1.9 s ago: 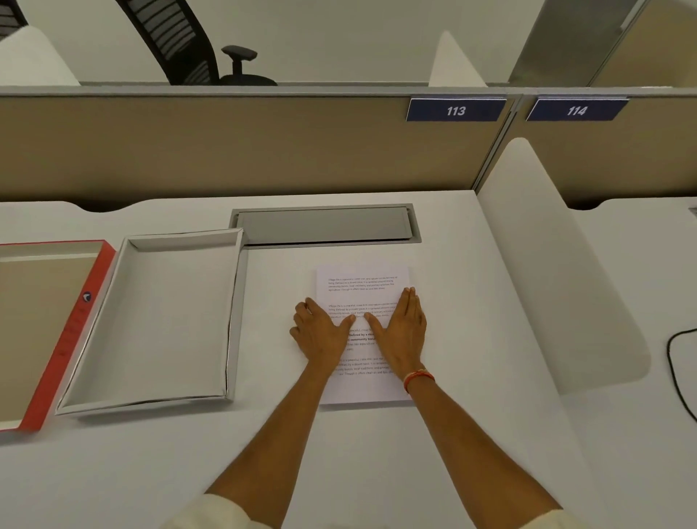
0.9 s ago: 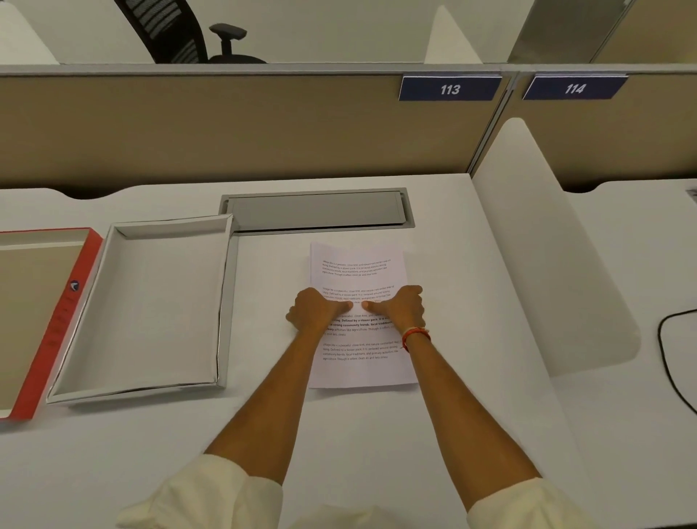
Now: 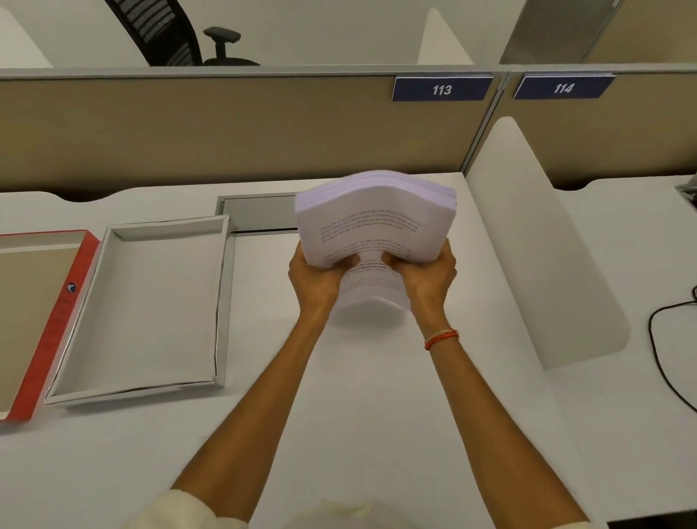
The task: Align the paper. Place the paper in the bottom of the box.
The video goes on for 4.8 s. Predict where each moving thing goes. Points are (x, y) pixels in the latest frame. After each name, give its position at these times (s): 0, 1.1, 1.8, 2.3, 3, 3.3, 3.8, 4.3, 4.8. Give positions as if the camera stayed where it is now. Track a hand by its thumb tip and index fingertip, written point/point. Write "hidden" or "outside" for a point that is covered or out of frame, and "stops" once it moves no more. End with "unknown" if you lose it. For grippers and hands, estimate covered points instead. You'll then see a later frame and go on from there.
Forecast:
stack of printed white paper: (372, 256) (367, 270) (366, 264) (359, 287) (262, 296) (192, 300) (135, 297) (140, 296) (142, 296)
left hand: (355, 252)/(327, 238) (352, 266)/(313, 240) (350, 253)/(319, 241) (343, 273)/(319, 266) (245, 282)/(222, 276) (181, 286)/(160, 283) (125, 290)/(109, 280) (127, 289)/(118, 279) (130, 289)/(121, 282)
right hand: (383, 255)/(418, 243) (374, 266)/(418, 245) (376, 253)/(415, 242) (369, 272)/(397, 266) (269, 280)/(303, 270) (203, 285)/(241, 274) (153, 284)/(183, 271) (173, 289)/(185, 283) (179, 286)/(177, 283)

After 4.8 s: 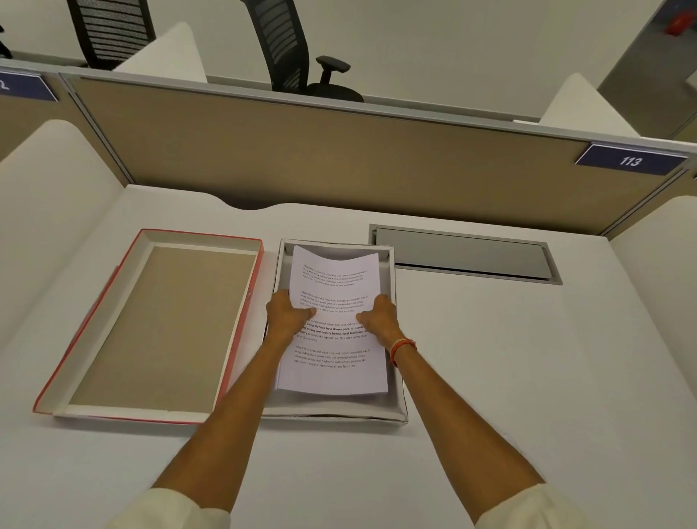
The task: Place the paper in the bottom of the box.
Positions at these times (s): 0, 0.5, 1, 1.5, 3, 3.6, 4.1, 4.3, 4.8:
left hand: (316, 309)/(302, 299) (315, 314)/(297, 301) (314, 314)/(293, 310) (315, 317)/(295, 312) (350, 368)/(338, 360) (345, 390)/(342, 372) (343, 391)/(343, 376) (342, 389)/(342, 373) (228, 332)/(228, 325)
right hand: (360, 313)/(364, 311) (361, 321)/(365, 315) (358, 328)/(368, 317) (360, 328)/(377, 314) (349, 257)/(340, 258) (345, 257)/(333, 264) (346, 261)/(334, 266) (351, 262)/(339, 266) (285, 292)/(283, 271)

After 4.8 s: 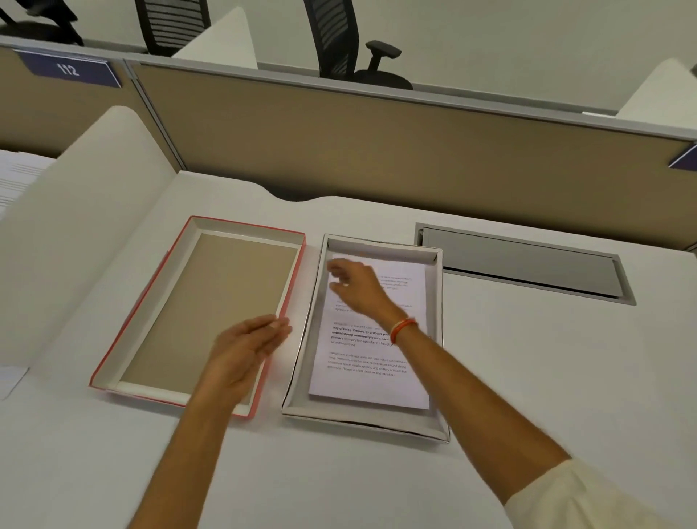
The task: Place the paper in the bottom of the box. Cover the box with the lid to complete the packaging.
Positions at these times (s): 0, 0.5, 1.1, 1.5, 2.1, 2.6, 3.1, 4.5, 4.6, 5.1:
red and gold box lid: (215, 312) (215, 312) (202, 305) (211, 293) (228, 292) (316, 305) (372, 322) (375, 329) stops
left hand: (271, 330)/(271, 322) (127, 351)/(108, 325) (82, 345)/(81, 332) (103, 316)/(91, 306) (147, 285)/(143, 268) (246, 306)/(266, 308) (309, 304)/(306, 290) (356, 313)/(335, 277) (357, 314)/(336, 279) (354, 318)/(336, 287)
right hand: (328, 291)/(326, 269) (252, 347)/(281, 328) (250, 354)/(268, 325) (125, 265)/(146, 298) (211, 260)/(228, 251) (402, 284)/(391, 286) (448, 336)/(453, 329) (407, 323)/(433, 295) (405, 324)/(431, 296) (401, 327)/(428, 300)

